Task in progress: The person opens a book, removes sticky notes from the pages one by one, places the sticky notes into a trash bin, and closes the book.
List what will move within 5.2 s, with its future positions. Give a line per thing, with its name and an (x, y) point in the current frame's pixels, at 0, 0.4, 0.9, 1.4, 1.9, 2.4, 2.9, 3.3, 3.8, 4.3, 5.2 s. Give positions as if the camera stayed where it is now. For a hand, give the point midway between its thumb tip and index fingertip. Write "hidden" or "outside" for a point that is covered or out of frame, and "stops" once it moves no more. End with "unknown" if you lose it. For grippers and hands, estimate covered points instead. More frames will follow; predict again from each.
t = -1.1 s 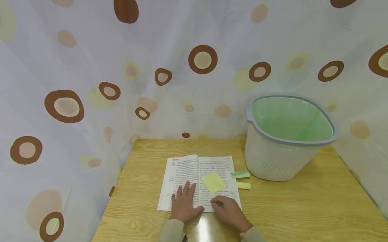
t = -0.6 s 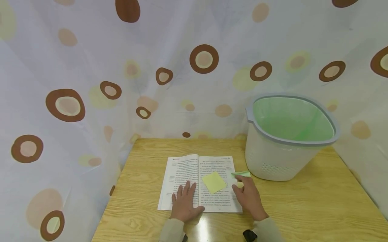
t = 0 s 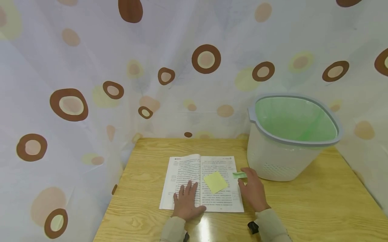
green sticky note strip: (241, 175) (241, 175) (241, 175) (237, 175) (236, 176) (237, 174) (237, 171) (237, 169) (234, 161) (282, 131) (307, 120)
right hand: (243, 172) (244, 171) (242, 171) (240, 172) (239, 175) (239, 173) (238, 173) (240, 167) (241, 157) (290, 130) (314, 119)

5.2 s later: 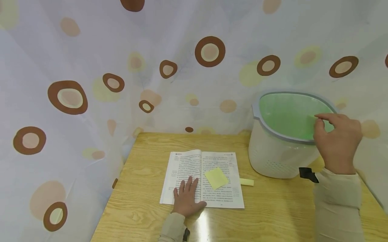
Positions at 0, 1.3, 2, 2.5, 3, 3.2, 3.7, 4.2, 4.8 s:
yellow square sticky note: (216, 178) (216, 178) (216, 178) (216, 177) (214, 177) (215, 175) (216, 175) (221, 172) (224, 170)
right hand: (320, 117) (276, 133) (223, 172) (221, 175) (220, 176) (221, 176) (224, 174) (228, 172) (230, 172)

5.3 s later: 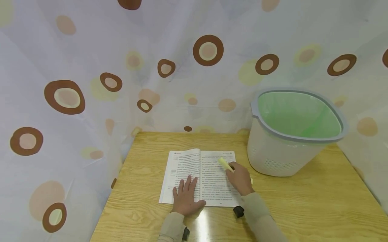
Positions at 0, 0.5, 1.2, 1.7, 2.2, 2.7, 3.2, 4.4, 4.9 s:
yellow square sticky note: (226, 165) (234, 150) (305, 121) (322, 113) (309, 116) (307, 116) (305, 128) hidden hidden
right hand: (231, 165) (237, 152) (304, 125) (322, 115) (313, 119) (312, 120) (311, 119) (290, 150) (251, 176)

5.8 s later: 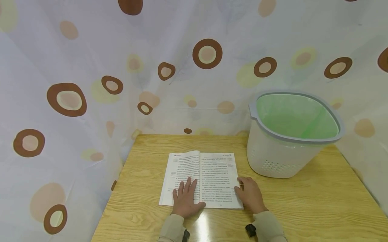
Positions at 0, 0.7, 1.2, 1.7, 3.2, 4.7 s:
right hand: (240, 180) (239, 180) (239, 179) (239, 181) (229, 175) (205, 188)

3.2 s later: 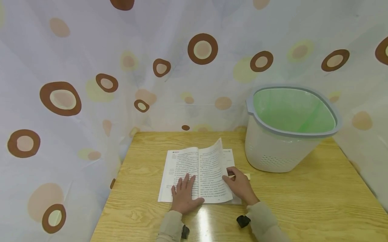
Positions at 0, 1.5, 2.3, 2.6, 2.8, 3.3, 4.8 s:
left hand: (203, 184) (187, 181) (194, 178) (198, 181) (199, 182) stops
right hand: (227, 172) (203, 184) (198, 197) (203, 195) (204, 196) (208, 197) (217, 186)

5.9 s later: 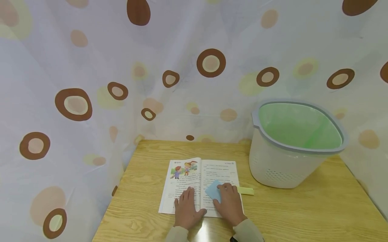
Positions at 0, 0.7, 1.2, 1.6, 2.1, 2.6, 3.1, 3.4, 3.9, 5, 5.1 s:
blue square sticky note: (215, 191) (214, 191) (214, 190) (213, 191) (214, 192) (220, 184) (247, 158) (297, 141) (324, 129) (308, 129) (307, 130)
right hand: (219, 190) (221, 190) (221, 188) (221, 188) (220, 190) (223, 183) (250, 159) (299, 141) (326, 129) (311, 131) (310, 132)

